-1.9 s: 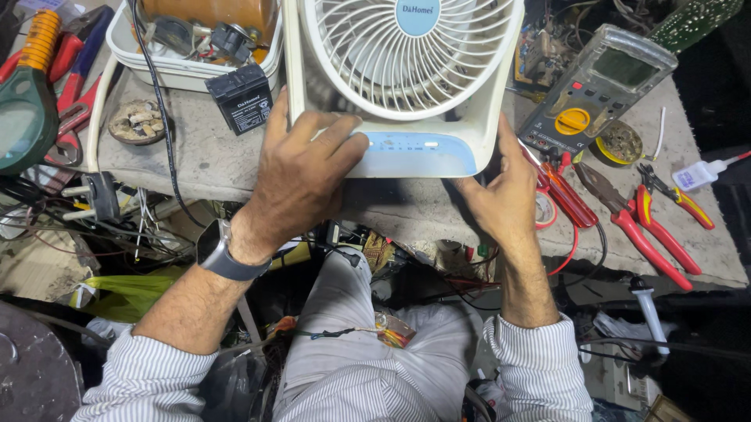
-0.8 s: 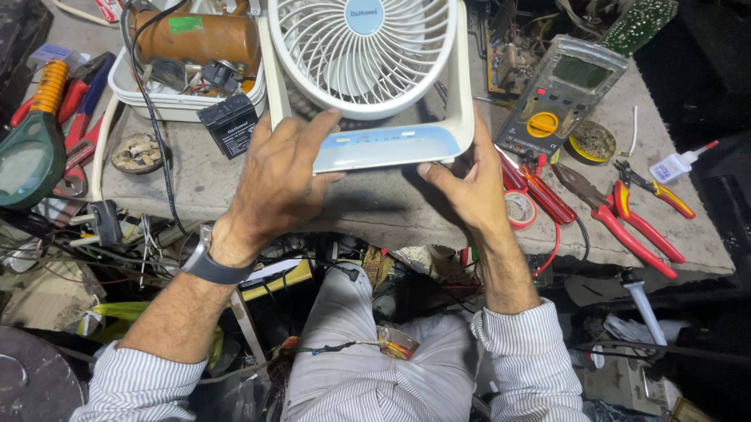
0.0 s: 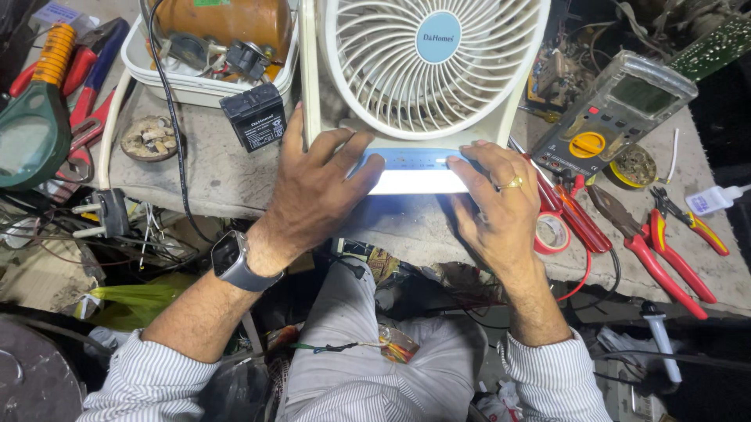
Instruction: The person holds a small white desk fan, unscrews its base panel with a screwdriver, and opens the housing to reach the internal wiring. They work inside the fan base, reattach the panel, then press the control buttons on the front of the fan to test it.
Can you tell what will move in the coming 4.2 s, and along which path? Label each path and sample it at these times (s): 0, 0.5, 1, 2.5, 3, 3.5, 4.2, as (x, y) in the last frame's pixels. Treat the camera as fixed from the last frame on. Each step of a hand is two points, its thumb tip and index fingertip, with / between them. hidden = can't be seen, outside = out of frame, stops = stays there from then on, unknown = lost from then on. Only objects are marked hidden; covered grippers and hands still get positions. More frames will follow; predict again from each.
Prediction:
small white desk fan: (425, 70) (428, 60) (434, 69) (430, 93) stops
left hand: (375, 174)/(376, 158) (369, 176)/(373, 161) (388, 214)/(383, 172) (362, 194)/(371, 167) (368, 197)/(370, 170) (374, 199)/(366, 175) (367, 197)/(362, 171)
right hand: (452, 196)/(453, 162) (453, 199)/(454, 163) (436, 209)/(450, 174) (432, 198)/(437, 166) (430, 198)/(435, 168) stops

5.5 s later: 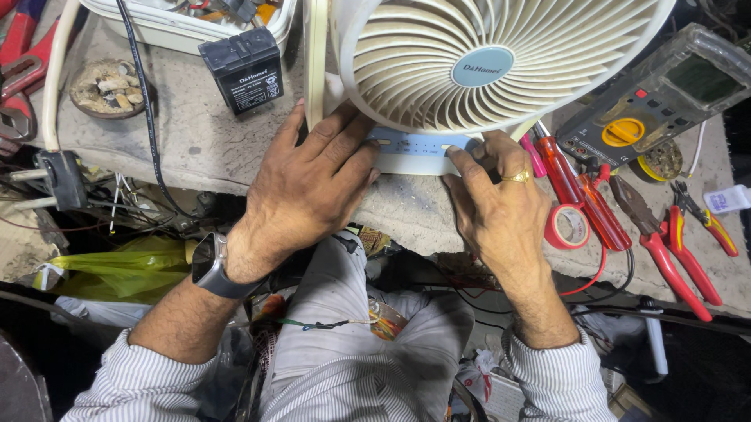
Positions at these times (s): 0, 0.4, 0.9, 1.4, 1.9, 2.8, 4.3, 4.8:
left hand: (371, 176)/(369, 150) (374, 177)/(372, 149) (392, 193)/(388, 180) (434, 223)/(425, 207) (428, 228)/(424, 207) (423, 229)/(424, 207) stops

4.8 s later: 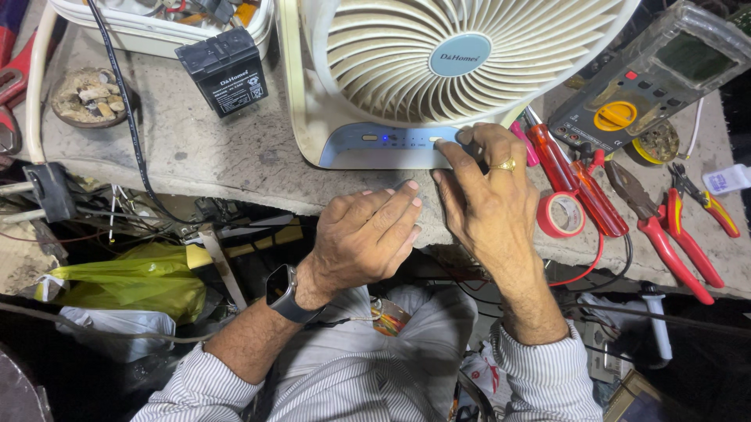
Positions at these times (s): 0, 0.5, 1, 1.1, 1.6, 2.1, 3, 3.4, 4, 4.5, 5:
right hand: (436, 179)/(442, 143) (435, 180)/(443, 144) (433, 180)/(440, 143) (432, 180)/(441, 142) (434, 173)/(439, 143) (427, 176)/(440, 144) (420, 179)/(441, 145) (424, 176)/(440, 146) (444, 175)/(441, 142) (441, 173)/(442, 139) (440, 165)/(440, 140)

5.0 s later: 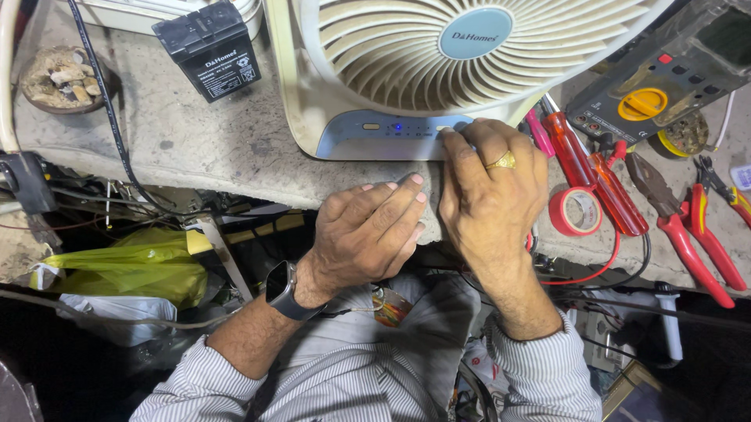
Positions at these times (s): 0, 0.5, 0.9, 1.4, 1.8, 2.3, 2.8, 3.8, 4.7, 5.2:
right hand: (447, 157)/(447, 130) (446, 153)/(446, 130) (441, 153)/(442, 128) (440, 153)/(444, 137) (442, 159)/(440, 135) (446, 168)/(439, 138) (459, 172)/(444, 139) (447, 166)/(450, 133) (457, 164)/(452, 140) (455, 162)/(452, 142)

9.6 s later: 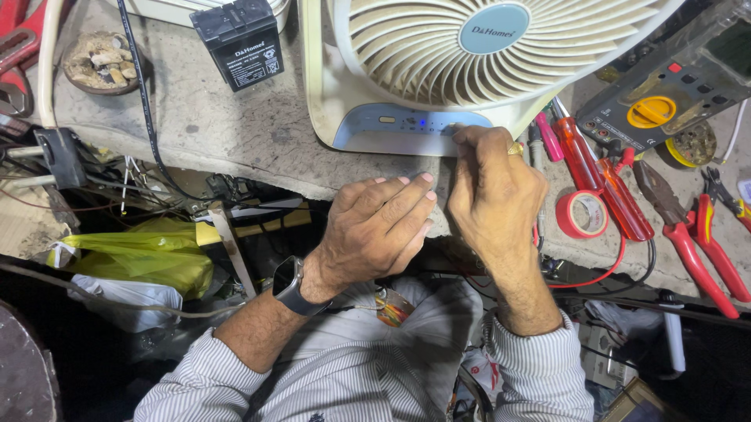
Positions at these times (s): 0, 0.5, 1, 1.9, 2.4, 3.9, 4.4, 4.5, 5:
left hand: (425, 222)/(430, 194) (425, 223)/(429, 194) (425, 222)/(429, 194) (425, 221)/(429, 193) (424, 222)/(429, 193) (470, 208)/(461, 160) (470, 207)/(457, 172) (469, 207)/(456, 176) (469, 206)/(453, 181)
right hand: (466, 150)/(466, 137) (467, 154)/(463, 137) (467, 157)/(462, 140) (464, 158)/(458, 140) (466, 149)/(468, 140) (494, 154)/(508, 148) stops

